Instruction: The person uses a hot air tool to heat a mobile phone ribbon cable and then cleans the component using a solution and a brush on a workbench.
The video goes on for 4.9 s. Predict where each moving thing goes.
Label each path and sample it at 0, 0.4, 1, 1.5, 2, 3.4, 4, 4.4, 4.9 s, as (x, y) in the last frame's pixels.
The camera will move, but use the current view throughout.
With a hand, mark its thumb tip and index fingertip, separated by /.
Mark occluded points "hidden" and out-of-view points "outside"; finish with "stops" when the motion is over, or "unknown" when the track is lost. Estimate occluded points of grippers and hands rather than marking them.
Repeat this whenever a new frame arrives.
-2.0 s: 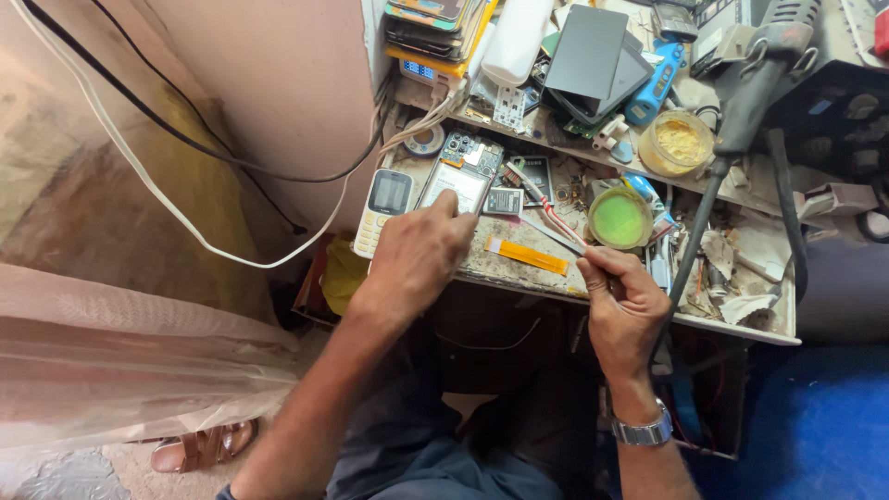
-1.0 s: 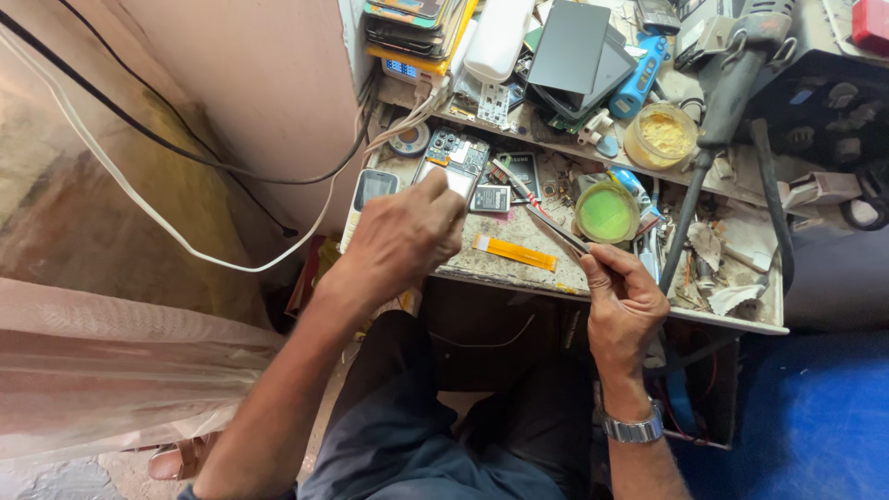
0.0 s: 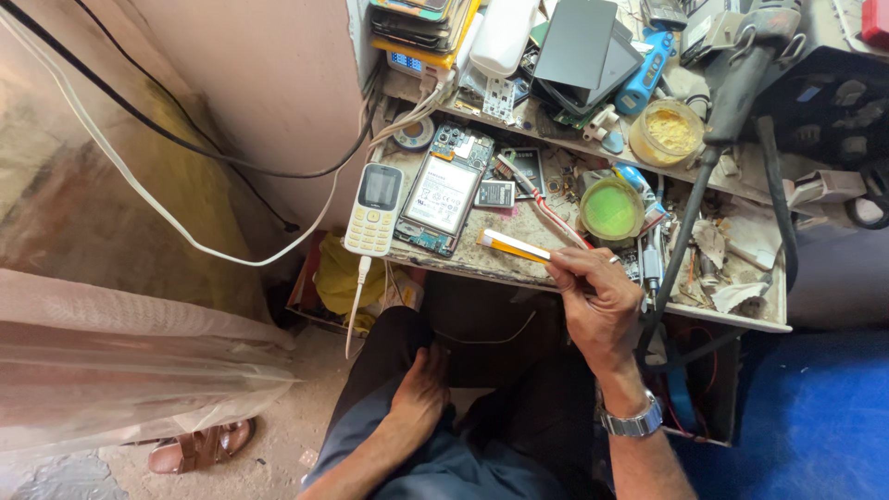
metal tweezers: (531, 250) (525, 250) (523, 250) (523, 252) (523, 251) (521, 257) (525, 252) (526, 252) (682, 177)
left hand: (438, 390)/(443, 361) (524, 355)/(500, 341) (536, 318)/(488, 322) (509, 295)/(464, 305) (507, 293)/(461, 298) (494, 292)/(458, 296) (492, 299)/(454, 292) (491, 299)/(457, 286) (495, 299)/(464, 306)
right hand: (549, 264)/(556, 253) (542, 267)/(549, 256) (546, 265)/(549, 253) (542, 269)/(547, 258) (543, 269)/(548, 255) (544, 275)/(544, 264) (546, 268)/(548, 258) (548, 269)/(552, 259) (700, 214)/(711, 207)

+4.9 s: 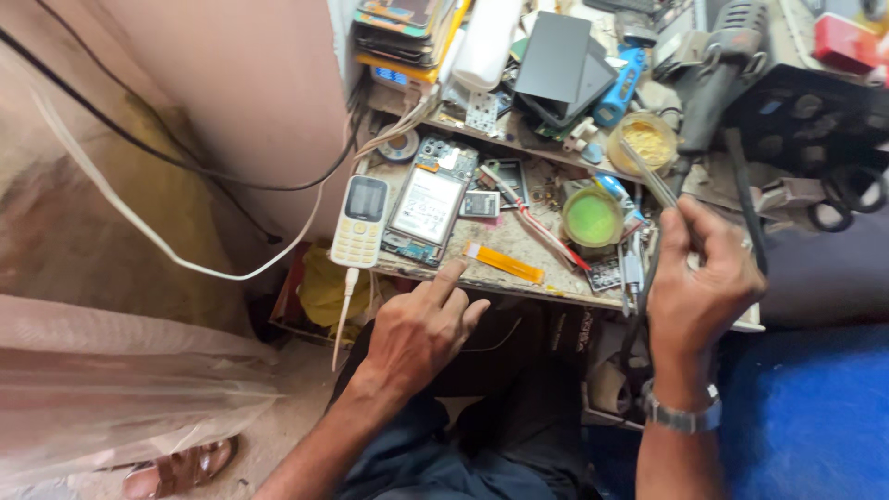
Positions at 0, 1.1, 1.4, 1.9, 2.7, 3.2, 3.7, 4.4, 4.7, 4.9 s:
metal tweezers: (656, 183) (672, 137) (700, 128) (565, 232) (507, 256) (511, 253) (579, 273) (403, 359) (376, 384) (372, 379)
left hand: (482, 304)/(452, 312) (660, 225)/(616, 213) (646, 229)/(595, 231) (522, 318)/(492, 326) (513, 317)/(473, 320) (512, 318)/(472, 322) (496, 326)/(463, 340) (408, 362)/(425, 379) (385, 378)/(397, 401) (380, 370)/(401, 405)
right hand: (673, 218)/(683, 211) (696, 139)/(686, 133) (730, 127)/(733, 124) (593, 243)/(595, 232) (531, 274)/(531, 263) (536, 270)/(536, 260) (620, 299)/(623, 298) (632, 353)/(636, 339) outside (881, 123)/outside

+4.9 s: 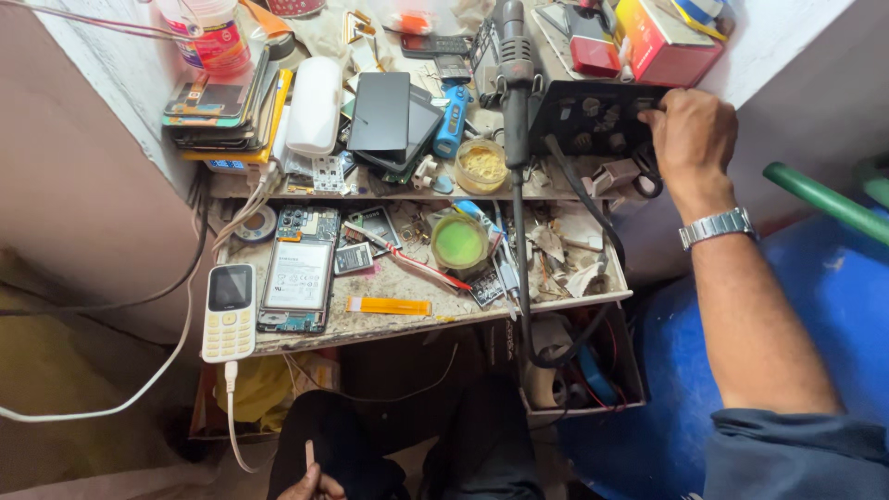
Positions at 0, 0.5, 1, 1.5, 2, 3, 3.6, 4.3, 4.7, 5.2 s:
metal tweezers: (310, 462) (316, 465) (319, 466) (323, 473) (335, 455) hidden (334, 353) (370, 315) stops
grey hot air gun: (517, 92) (517, 92) (517, 92) (517, 92) (527, 84) (601, 366) (564, 265) (472, 223) stops
left hand: (316, 450)/(348, 479) (319, 449)/(342, 486) (321, 456)/(343, 491) (323, 465)/(341, 498) (350, 461)/(369, 454) (597, 401)/(598, 435) (350, 324)/(371, 328) (389, 316)/(378, 304) stops
right hand: (650, 108)/(665, 115) (657, 107)/(662, 113) (577, 157)/(595, 149) (579, 154)/(600, 141) (512, 101)/(544, 90) (597, 424)/(622, 412) (600, 237)/(582, 236) (445, 210)/(474, 217) stops

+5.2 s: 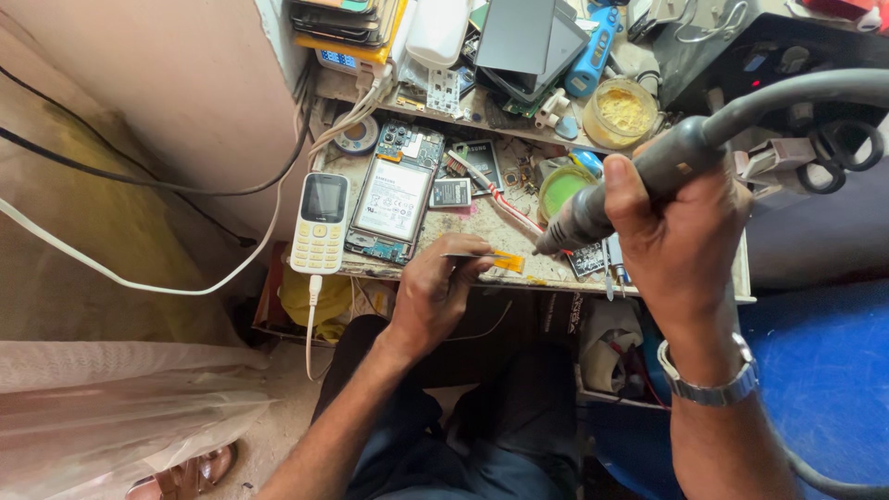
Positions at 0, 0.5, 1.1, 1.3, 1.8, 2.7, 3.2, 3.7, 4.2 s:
right hand: (613, 164)/(644, 173) (603, 163)/(636, 180) (603, 164)/(633, 178) (606, 165)/(637, 178) (598, 166)/(630, 181) (609, 162)/(643, 183) (606, 163)/(636, 181) (594, 164)/(629, 181) (596, 163)/(628, 179)

